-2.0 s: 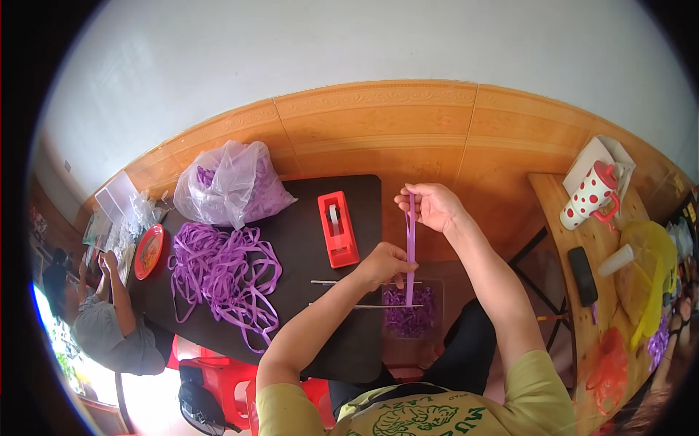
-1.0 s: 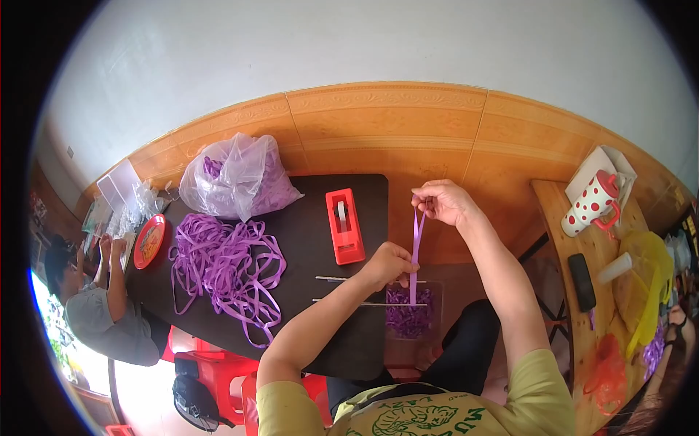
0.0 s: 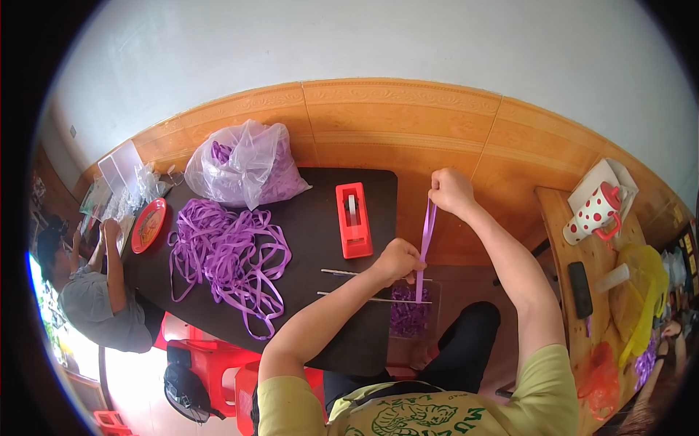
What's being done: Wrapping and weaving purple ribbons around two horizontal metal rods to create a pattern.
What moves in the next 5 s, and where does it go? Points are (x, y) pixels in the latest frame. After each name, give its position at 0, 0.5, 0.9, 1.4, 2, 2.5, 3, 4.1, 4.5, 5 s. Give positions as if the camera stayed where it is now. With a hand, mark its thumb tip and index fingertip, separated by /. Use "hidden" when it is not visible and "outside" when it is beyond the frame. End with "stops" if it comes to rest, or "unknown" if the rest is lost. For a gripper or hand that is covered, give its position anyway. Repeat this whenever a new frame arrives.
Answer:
purple ribbon: (425, 244) (424, 243) (424, 244) (424, 249) (439, 265) (423, 327) (420, 307) (416, 294) stops
left hand: (425, 265)/(421, 268) (424, 265)/(420, 269) (425, 265)/(420, 268) (426, 265)/(422, 267) (436, 300)/(433, 300) (417, 370)/(430, 358) (420, 311)/(419, 303) (418, 298)/(422, 296) (415, 315)/(420, 313) (416, 329)/(420, 328)
right hand: (439, 192)/(439, 191) (430, 187)/(424, 180) (432, 183)/(428, 174) (429, 192)/(426, 183) (449, 223)/(443, 214) (437, 385)/(433, 376) (407, 376)/(405, 368) (410, 361)/(406, 345) (427, 301)/(424, 297) (420, 309)/(417, 312)

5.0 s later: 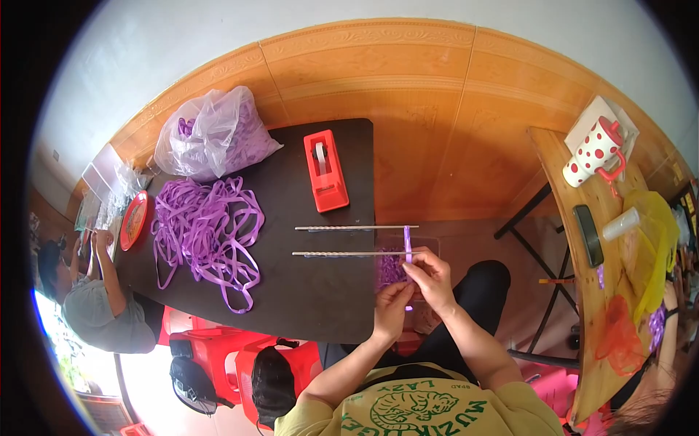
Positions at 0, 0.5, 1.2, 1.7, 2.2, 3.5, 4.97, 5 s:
purple ribbon: (408, 251) (415, 271) (410, 285) (413, 283) (413, 284) (413, 289) stops
left hand: (409, 288)/(414, 286) (406, 302)/(413, 296) (408, 312)/(413, 309) (412, 327)/(413, 331) (411, 347)/(413, 345) (405, 343)/(408, 322) (411, 277)/(417, 266) (411, 277)/(417, 266)
right hand: (410, 264)/(408, 267) (419, 318)/(412, 322) (409, 358)/(402, 354) (413, 359)/(406, 351) (417, 352)/(411, 342) (410, 343)/(408, 346) (405, 347)/(407, 358) (405, 347)/(407, 358)

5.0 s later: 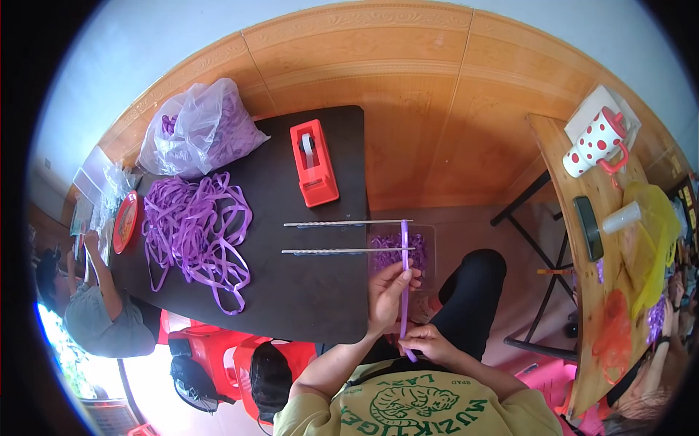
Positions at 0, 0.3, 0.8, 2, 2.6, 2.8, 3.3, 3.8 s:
purple ribbon: (405, 286) (405, 285) (403, 283) (406, 286) (405, 288) (405, 288) (405, 257) (398, 250)
left hand: (406, 272)/(412, 260) (408, 269)/(414, 261) (402, 265)/(409, 255) (400, 272)/(408, 267) (405, 273)/(405, 266) (406, 272)/(405, 262) (405, 273)/(408, 273) (402, 273)/(407, 276)
right hand: (401, 342)/(403, 353) (399, 343)/(403, 353) (397, 341)/(404, 352) (400, 345)/(406, 354) (402, 345)/(409, 355) (402, 345)/(408, 354) (420, 216)/(418, 218) (391, 218)/(395, 224)

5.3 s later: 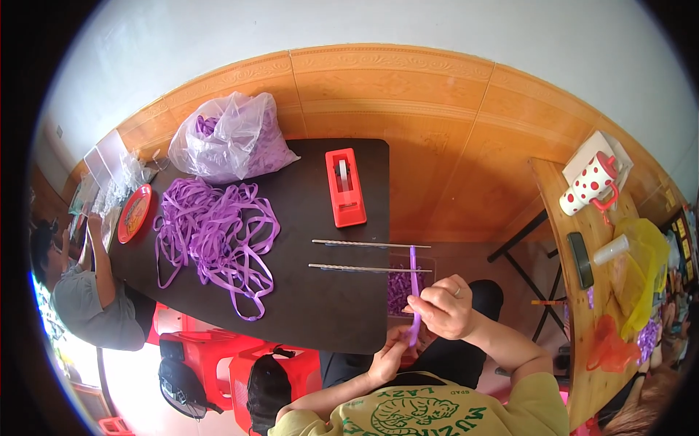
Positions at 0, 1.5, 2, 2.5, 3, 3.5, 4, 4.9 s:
purple ribbon: (415, 289) (411, 265) (409, 276) (411, 277) (415, 285) (414, 247) (411, 258) (410, 259)
left hand: (406, 335)/(416, 331) (414, 258)/(420, 257) (410, 307)/(414, 304) (410, 319)/(419, 329) (399, 321)/(409, 321) (412, 272)/(415, 266) (408, 257)/(397, 237) (408, 274)/(412, 272)
right hand: (413, 308)/(414, 299) (405, 263)/(404, 265) (434, 283)/(435, 275) (415, 307)/(409, 296) (414, 310)/(414, 302) (407, 223)/(412, 229) (402, 234)/(400, 243) (424, 272)/(419, 267)

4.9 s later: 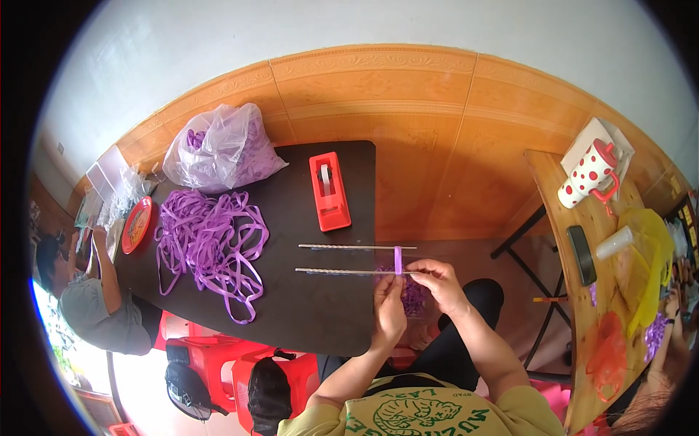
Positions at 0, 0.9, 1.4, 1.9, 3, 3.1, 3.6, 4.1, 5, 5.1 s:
purple ribbon: (399, 262) (400, 261) (400, 262) (399, 264) (398, 265) (403, 264) (404, 274) (388, 280) (400, 265) (400, 264)
left hand: (397, 277)/(401, 275) (397, 282)/(402, 275) (394, 276)/(403, 267) (398, 283)/(405, 274) (379, 281)/(395, 276) (384, 279)/(399, 275) (387, 279)/(400, 273) (394, 283)/(407, 271) (379, 269)/(393, 279) (378, 268)/(393, 278)
right hand: (414, 274)/(409, 269) (405, 276)/(403, 275) (408, 280)/(404, 280) (404, 282)/(400, 282) (361, 209)/(359, 212) (349, 192)/(352, 200) (329, 196)/(329, 198) (342, 220)/(345, 224) (406, 259)/(411, 264) (404, 259)/(409, 263)

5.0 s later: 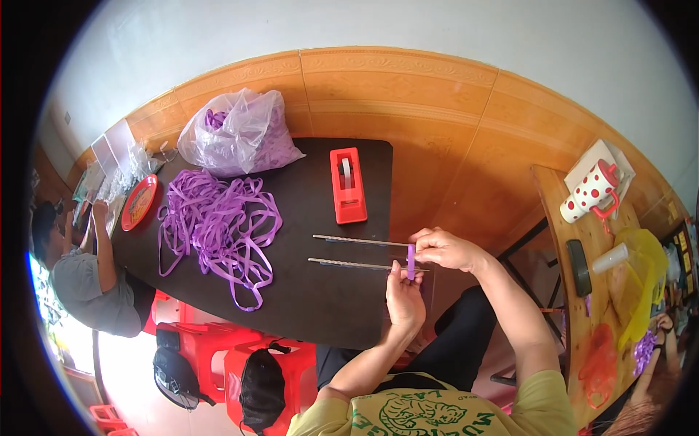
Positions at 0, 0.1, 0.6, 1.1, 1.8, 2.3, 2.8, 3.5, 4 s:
left hand: (390, 265)/(404, 275) (390, 264)/(403, 275) (399, 257)/(404, 257) (401, 258)/(403, 258) (402, 259)/(405, 259) (400, 257)/(405, 259) (396, 263)/(404, 264) (407, 268)/(407, 262) (412, 268)/(412, 262)
right hand: (417, 257)/(421, 263) (414, 257)/(419, 261) (415, 255)/(419, 261) (413, 255)/(419, 259) (433, 239)/(436, 251) (425, 259)/(423, 259) (415, 261)/(407, 261) (402, 258)/(395, 259) (417, 237)/(412, 235)

